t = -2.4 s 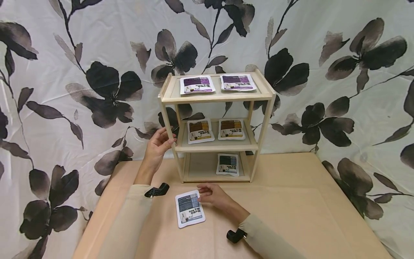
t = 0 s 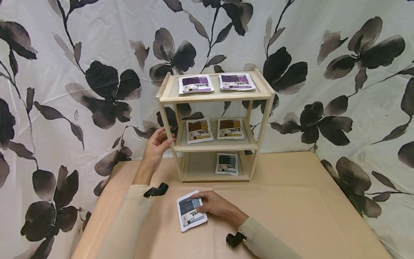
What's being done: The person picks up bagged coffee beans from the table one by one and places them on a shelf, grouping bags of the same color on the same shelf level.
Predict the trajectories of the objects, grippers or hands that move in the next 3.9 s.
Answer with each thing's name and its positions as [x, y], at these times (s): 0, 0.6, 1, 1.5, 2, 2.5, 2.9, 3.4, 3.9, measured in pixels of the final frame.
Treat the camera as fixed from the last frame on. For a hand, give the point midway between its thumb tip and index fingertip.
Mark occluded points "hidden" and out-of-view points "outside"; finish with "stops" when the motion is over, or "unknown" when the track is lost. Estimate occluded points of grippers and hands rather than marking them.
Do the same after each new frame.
white and blue-gray coffee bag: [191, 211] [196, 205] [198, 199] [199, 191] [202, 181] [201, 173] [201, 168] [201, 165] [202, 165]
right hand: [198, 206] [203, 200] [206, 195] [208, 186] [212, 178] [211, 170] [211, 165] [210, 162] [212, 161]

